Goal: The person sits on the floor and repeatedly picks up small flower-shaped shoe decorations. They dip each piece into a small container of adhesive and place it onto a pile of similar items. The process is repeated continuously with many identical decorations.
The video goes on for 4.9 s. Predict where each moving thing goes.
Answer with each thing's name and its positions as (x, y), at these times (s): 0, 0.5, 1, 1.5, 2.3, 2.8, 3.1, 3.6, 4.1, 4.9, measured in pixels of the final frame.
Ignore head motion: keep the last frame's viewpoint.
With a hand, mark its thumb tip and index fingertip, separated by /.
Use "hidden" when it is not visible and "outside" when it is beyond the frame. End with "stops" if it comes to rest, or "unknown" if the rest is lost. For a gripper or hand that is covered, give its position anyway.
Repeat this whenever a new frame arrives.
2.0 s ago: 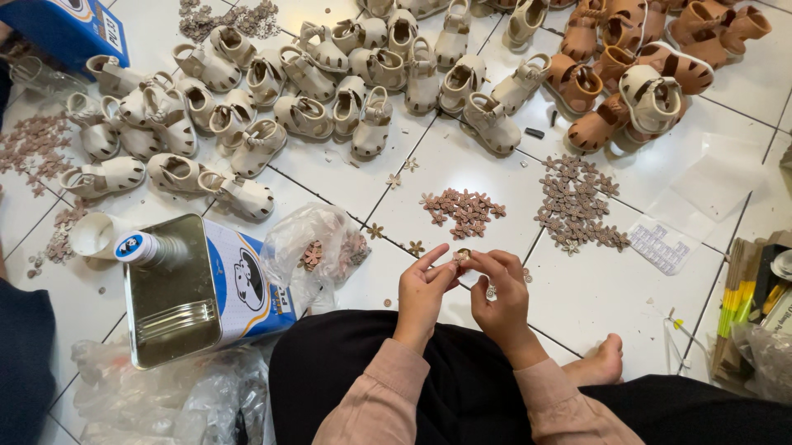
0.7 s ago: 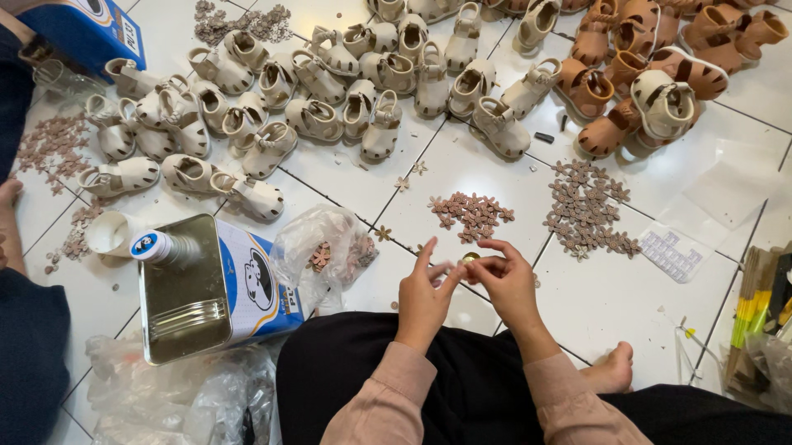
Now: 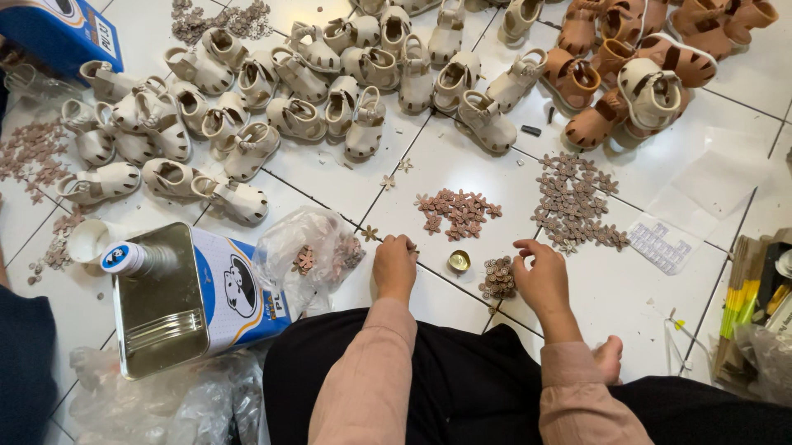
small pink flower decoration: (413, 251) (422, 273) (432, 274) (435, 270) (440, 257) stops
left hand: (419, 250)/(413, 241) (412, 271)/(418, 259) (427, 274)/(429, 266) (430, 268)/(433, 263) (432, 257)/(435, 247) (429, 257)/(432, 245) stops
right hand: (514, 254)/(512, 240) (458, 270)/(455, 252) (458, 265)/(459, 252) (469, 264)/(463, 248) (468, 281)/(452, 254) (459, 285)/(438, 256) (468, 283)/(441, 254) (466, 285)/(434, 257) (466, 284)/(434, 257) (469, 279)/(437, 259)

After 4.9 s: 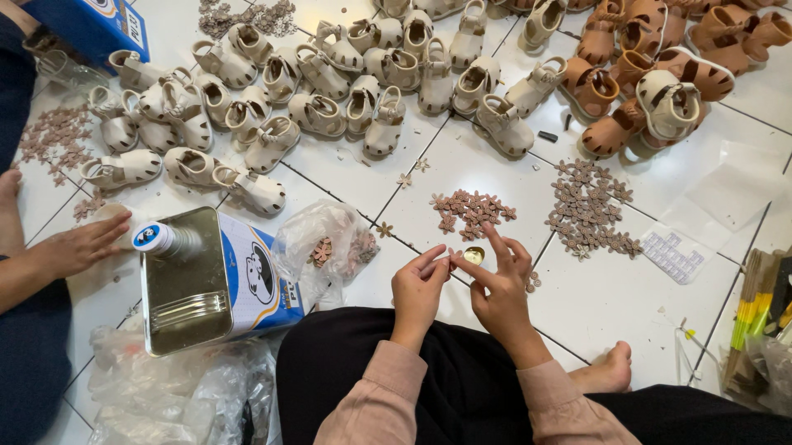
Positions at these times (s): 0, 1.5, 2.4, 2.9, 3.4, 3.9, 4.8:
small pink flower decoration: (453, 256) (464, 264) (468, 266) (465, 272) (471, 270) (456, 250) hidden
tiny round flower center: hidden (495, 260) (469, 266) hidden hidden hidden hidden
left hand: (446, 258)/(444, 246) (452, 263)/(452, 249) (458, 264)/(460, 249) (464, 269)/(455, 250) (464, 269)/(452, 248) (433, 247)/(400, 225) (420, 226)/(415, 222)
right hand: (482, 280)/(453, 259) (496, 262)/(515, 228) (489, 260)/(514, 231) (507, 258)/(518, 229) (487, 264)/(484, 240) (470, 249)/(482, 230) (475, 270)/(475, 255)

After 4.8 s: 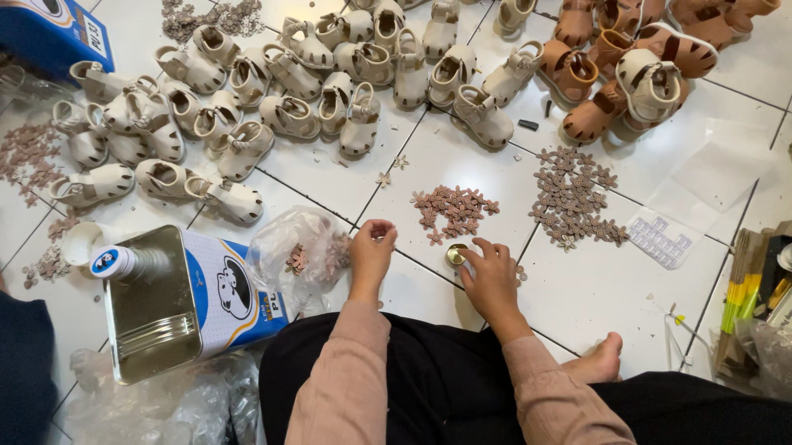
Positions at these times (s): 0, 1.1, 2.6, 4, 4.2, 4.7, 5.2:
small pink flower decoration: (376, 232) (437, 263) (432, 255) (431, 256) (432, 257) (436, 261) (438, 262)
left hand: (399, 224)/(394, 219) (429, 258)/(433, 252) (425, 259)/(426, 245) stops
right hand: (458, 265)/(457, 249) (481, 260)/(472, 241) (456, 282)/(434, 261) (454, 282)/(429, 261) (457, 284)/(438, 263) (509, 259)/(513, 232) (481, 263)/(475, 235)

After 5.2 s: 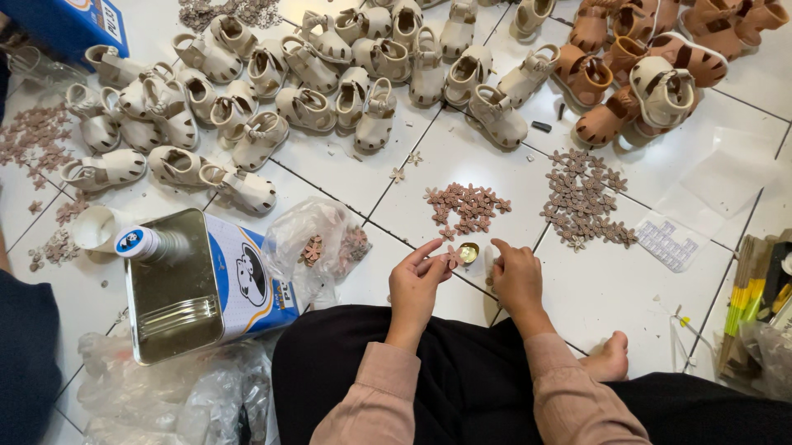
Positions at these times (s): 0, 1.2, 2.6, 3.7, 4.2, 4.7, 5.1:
left hand: (443, 255)/(442, 241) (450, 259)/(448, 243) (453, 259)/(437, 236) (389, 187)/(389, 190) (361, 211)/(365, 203) (323, 231)/(326, 228) (318, 231)/(320, 231)
right hand: (492, 261)/(488, 233) (465, 266)/(475, 245) (492, 258)/(493, 234) (500, 244)/(503, 224) (484, 250)/(485, 227) (442, 293)/(436, 263) (452, 288)/(447, 258)

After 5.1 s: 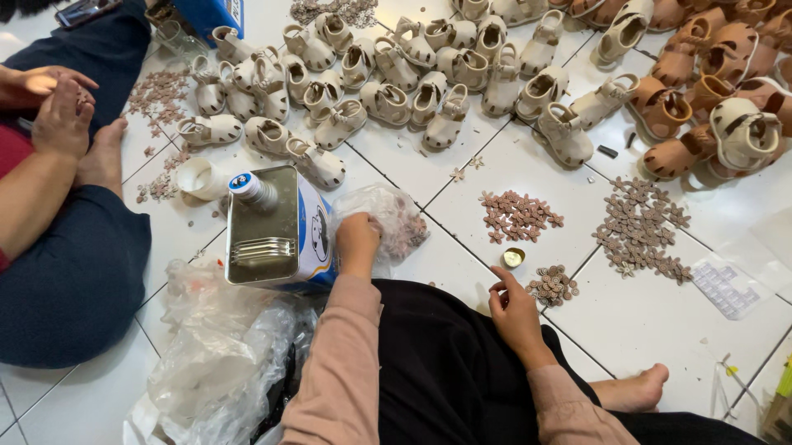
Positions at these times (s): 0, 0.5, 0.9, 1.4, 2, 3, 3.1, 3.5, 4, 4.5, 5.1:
bunch of pink flower cutouts: (375, 226) (406, 241) (458, 247) stops
left hand: (376, 213)/(377, 214) (409, 246)/(410, 234) (457, 266)/(464, 235) (498, 247)/(502, 246) (491, 259)/(494, 245) (481, 253)/(486, 248) (489, 253)/(492, 245) (491, 252)/(483, 232) (495, 254)/(481, 231) stops
right hand: (489, 289)/(489, 260) (502, 278)/(506, 251) (544, 266)/(554, 241) (537, 265)/(545, 241) (499, 266)/(506, 251) (522, 268)/(523, 250) (535, 267)/(533, 246) (549, 269)/(544, 245) (512, 282)/(507, 251) (516, 282)/(501, 250) (519, 283)/(497, 251)

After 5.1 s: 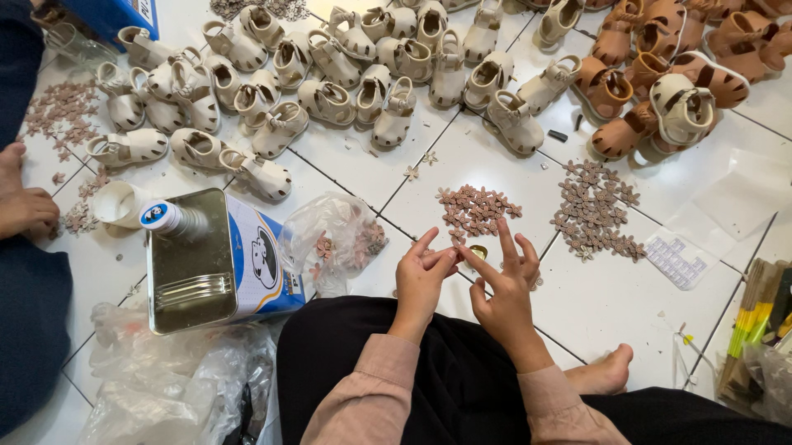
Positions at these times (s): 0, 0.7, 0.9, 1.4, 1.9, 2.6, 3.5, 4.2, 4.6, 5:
small pink flower decoration: (457, 250) (455, 253) (457, 253) (461, 254) (465, 257) (470, 258) (465, 259) (473, 269) (467, 222) hidden
tiny round flower center: hidden hidden hidden hidden (516, 264) (474, 257) hidden hidden hidden hidden
left hand: (453, 251)/(436, 229) (451, 253)/(438, 230) (451, 253)/(439, 231) (452, 258)/(444, 236) (459, 258)/(450, 235) (464, 260)/(454, 237) (461, 258)/(445, 234) (477, 275)/(461, 242) (391, 229)/(373, 214) (371, 234)/(388, 244)
right hand: (483, 282)/(458, 253) (483, 283)/(458, 252) (482, 286)/(469, 258) (510, 263)/(512, 235) (517, 258)/(534, 230) (478, 265)/(490, 243) (537, 262)/(541, 232) (480, 268)/(490, 239) (466, 221)/(478, 199) (427, 260)/(423, 227)

